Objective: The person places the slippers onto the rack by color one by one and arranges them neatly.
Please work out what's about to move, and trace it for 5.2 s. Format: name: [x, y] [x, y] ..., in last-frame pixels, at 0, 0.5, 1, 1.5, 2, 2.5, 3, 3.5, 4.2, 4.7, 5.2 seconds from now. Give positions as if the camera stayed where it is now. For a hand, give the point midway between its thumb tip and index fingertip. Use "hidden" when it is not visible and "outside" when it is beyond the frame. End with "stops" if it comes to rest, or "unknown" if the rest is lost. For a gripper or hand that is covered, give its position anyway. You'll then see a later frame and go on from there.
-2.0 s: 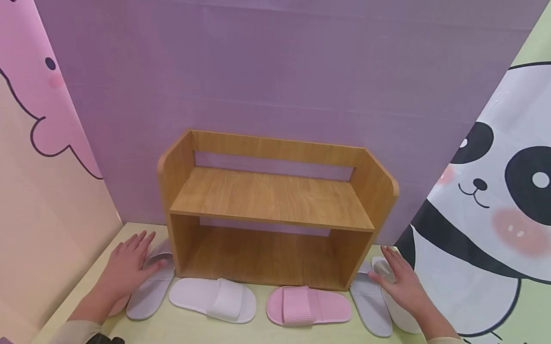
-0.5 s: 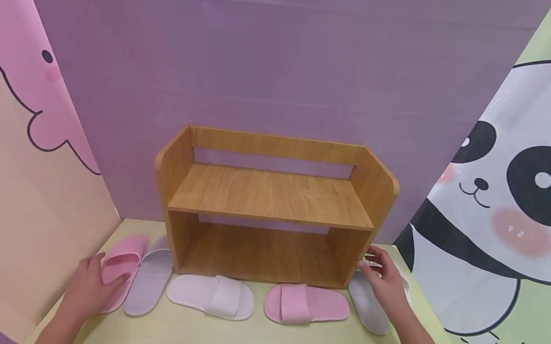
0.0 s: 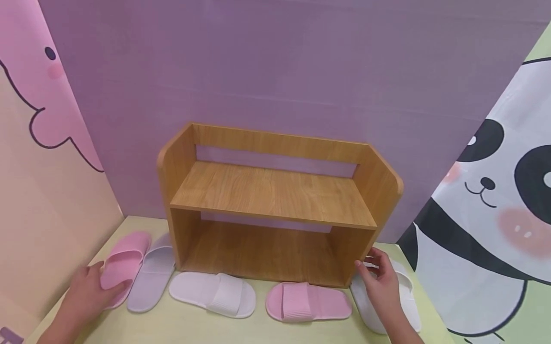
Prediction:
pink slipper: [125, 267] [125, 264] [126, 265] [126, 264] [125, 264] [127, 262] [126, 260] [126, 252] [128, 230] [130, 220] [132, 208]
left hand: [131, 267] [134, 273] [134, 273] [133, 275] [132, 276] [130, 274] [133, 273] [133, 264] [136, 245] [139, 235] [143, 225]

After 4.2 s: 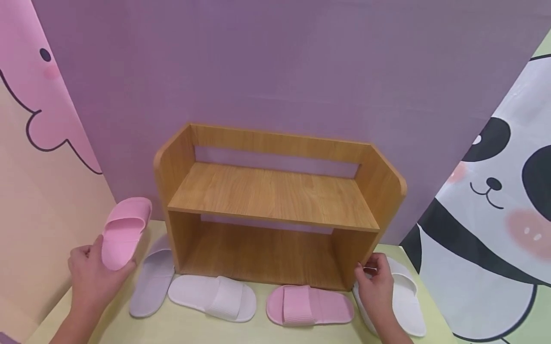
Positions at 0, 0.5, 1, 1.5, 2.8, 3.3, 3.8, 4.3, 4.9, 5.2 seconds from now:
pink slipper: [125, 232] [127, 222] [129, 210] [129, 198] [125, 166] [144, 162] [180, 161] [201, 164] [208, 176] [210, 181]
left hand: [135, 248] [138, 238] [141, 227] [141, 219] [140, 191] [155, 186] [186, 184] [206, 185] [213, 192] [217, 196]

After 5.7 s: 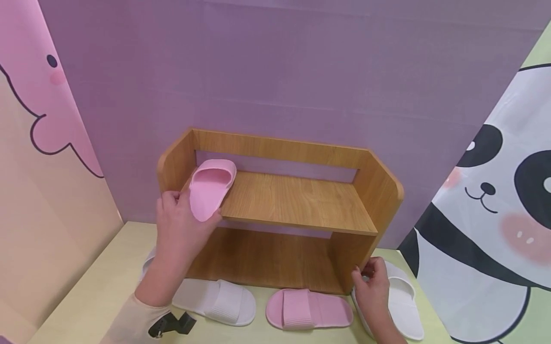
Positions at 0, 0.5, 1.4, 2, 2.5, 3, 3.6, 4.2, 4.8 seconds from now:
left hand: [219, 200] [219, 203] [218, 201] [201, 213] [188, 221] [185, 228] [188, 237] [190, 242] [191, 245]

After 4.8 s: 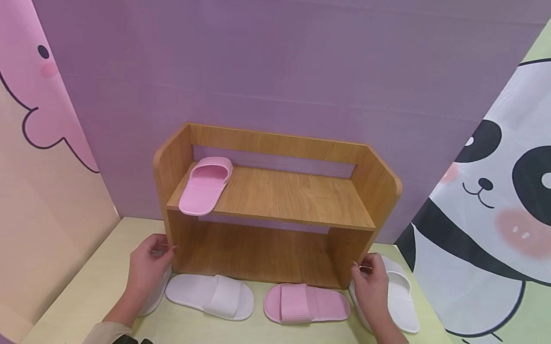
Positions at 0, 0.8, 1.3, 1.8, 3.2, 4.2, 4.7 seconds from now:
pink slipper: [307, 303] [307, 303] [307, 303] [305, 304] [299, 304] [286, 275] [281, 259]
right hand: [363, 257] [337, 283] [325, 302] [324, 304] [324, 307] [316, 284] [314, 269]

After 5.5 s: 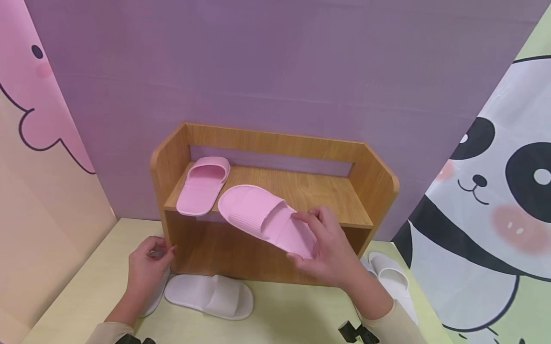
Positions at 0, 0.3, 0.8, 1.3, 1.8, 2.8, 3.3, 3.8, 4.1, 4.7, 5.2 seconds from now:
pink slipper: [267, 220] [264, 201] [263, 187] [259, 181] [255, 181] [246, 188] stops
right hand: [302, 234] [294, 214] [289, 198] [282, 190] [275, 195] [259, 216] [255, 214] [258, 209] [269, 209] [295, 236] [322, 266]

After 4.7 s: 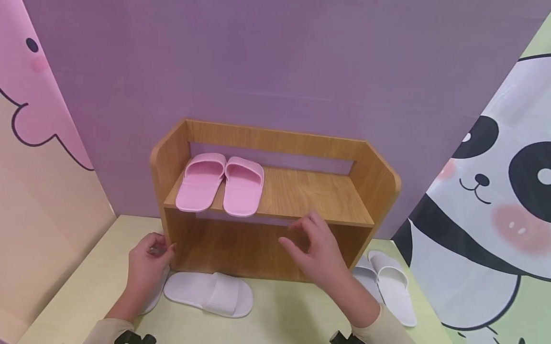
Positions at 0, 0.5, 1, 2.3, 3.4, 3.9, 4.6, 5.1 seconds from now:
right hand: [295, 234] [322, 265] [350, 276] [395, 279] [396, 288] stops

